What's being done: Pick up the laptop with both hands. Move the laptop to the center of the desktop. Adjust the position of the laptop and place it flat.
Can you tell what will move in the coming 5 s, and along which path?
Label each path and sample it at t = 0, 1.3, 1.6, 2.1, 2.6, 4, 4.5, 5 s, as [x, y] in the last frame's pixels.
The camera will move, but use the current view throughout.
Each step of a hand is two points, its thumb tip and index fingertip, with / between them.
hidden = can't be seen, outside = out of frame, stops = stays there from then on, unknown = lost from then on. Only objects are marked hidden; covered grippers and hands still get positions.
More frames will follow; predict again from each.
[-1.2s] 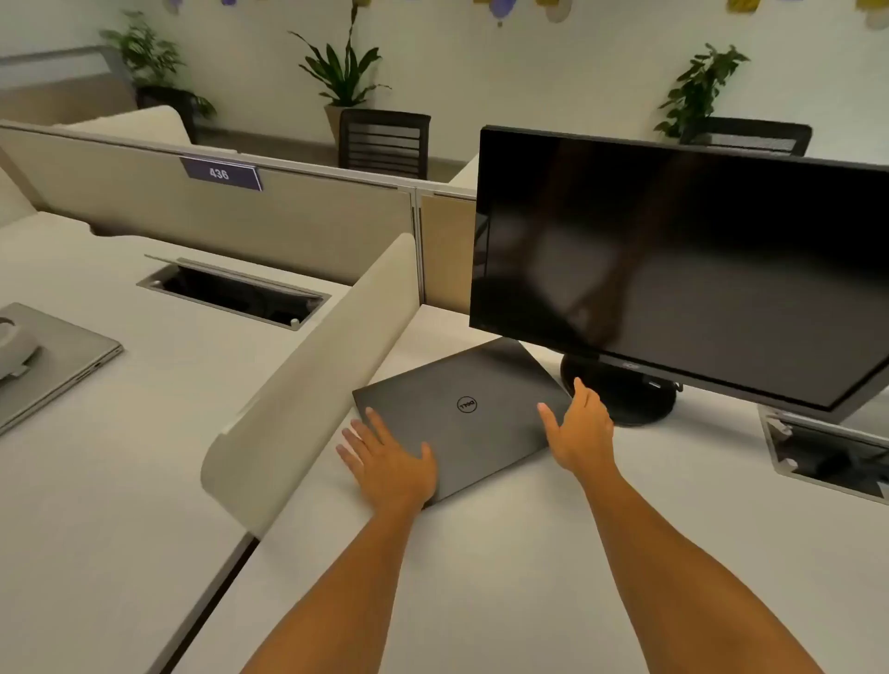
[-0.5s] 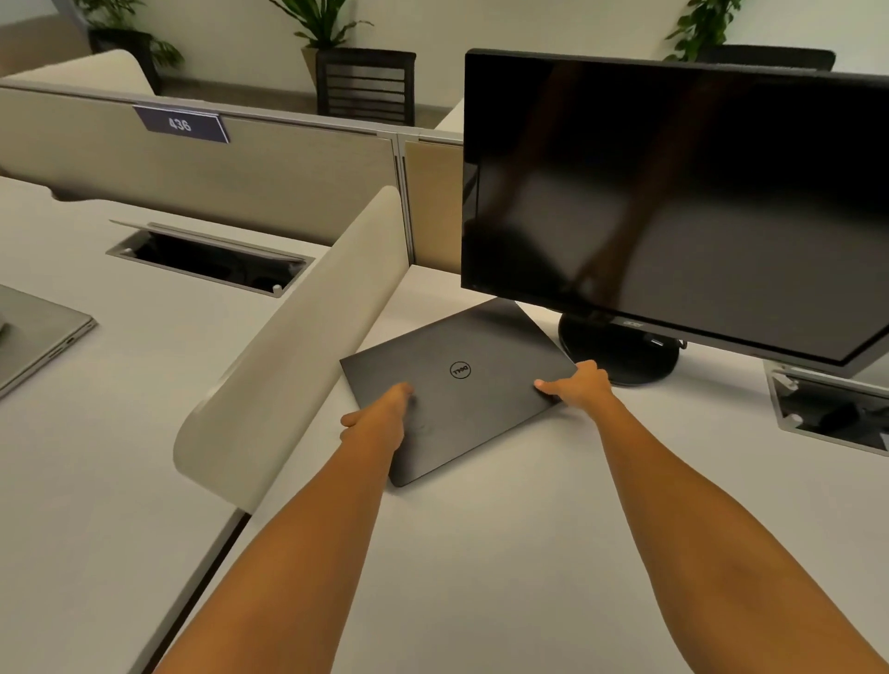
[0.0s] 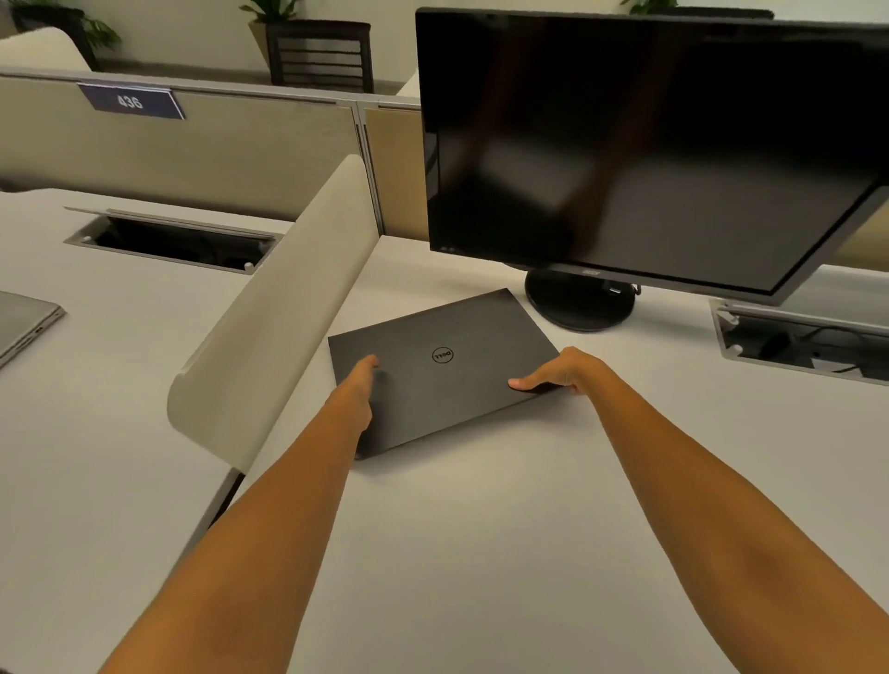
dark gray Dell laptop: [446, 367] [567, 560] [569, 557] [567, 556] [566, 554] [547, 580] [547, 581] [553, 591]
left hand: [380, 358]/[358, 387] [482, 625]/[428, 569] [540, 605]/[455, 486] [590, 581]/[454, 494] [588, 579]/[453, 493] [560, 603]/[441, 492] [557, 600]/[436, 498] [570, 611]/[438, 510]
right hand: [508, 384]/[555, 365] [669, 621]/[730, 592] [643, 546]/[691, 497] [619, 505]/[655, 443] [616, 502]/[655, 446] [615, 544]/[711, 536] [615, 568]/[698, 596] [625, 574]/[703, 597]

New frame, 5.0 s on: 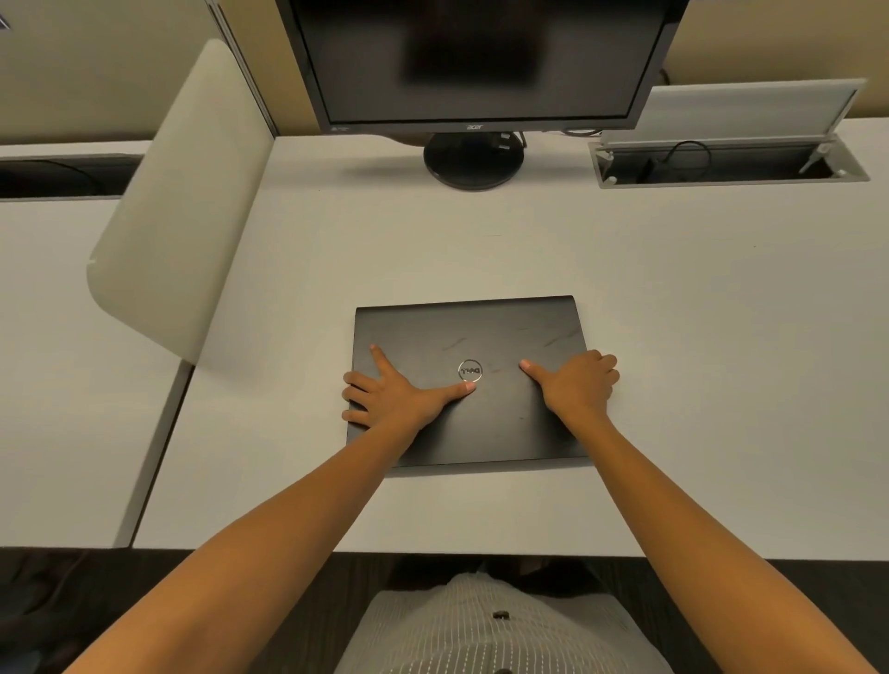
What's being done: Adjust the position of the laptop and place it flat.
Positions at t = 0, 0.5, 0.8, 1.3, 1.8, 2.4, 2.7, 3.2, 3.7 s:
left hand: [480, 381]/[371, 345] [487, 389]/[377, 348] [488, 390]/[379, 348] [488, 391]/[378, 350] [490, 393]/[378, 352] [442, 370]/[386, 345] [449, 376]/[412, 337] stops
right hand: [525, 356]/[587, 362] [534, 365]/[596, 373] [536, 367]/[598, 375] [538, 366]/[599, 370] [539, 369]/[601, 372] [536, 381]/[600, 363] [521, 383]/[593, 359] stops

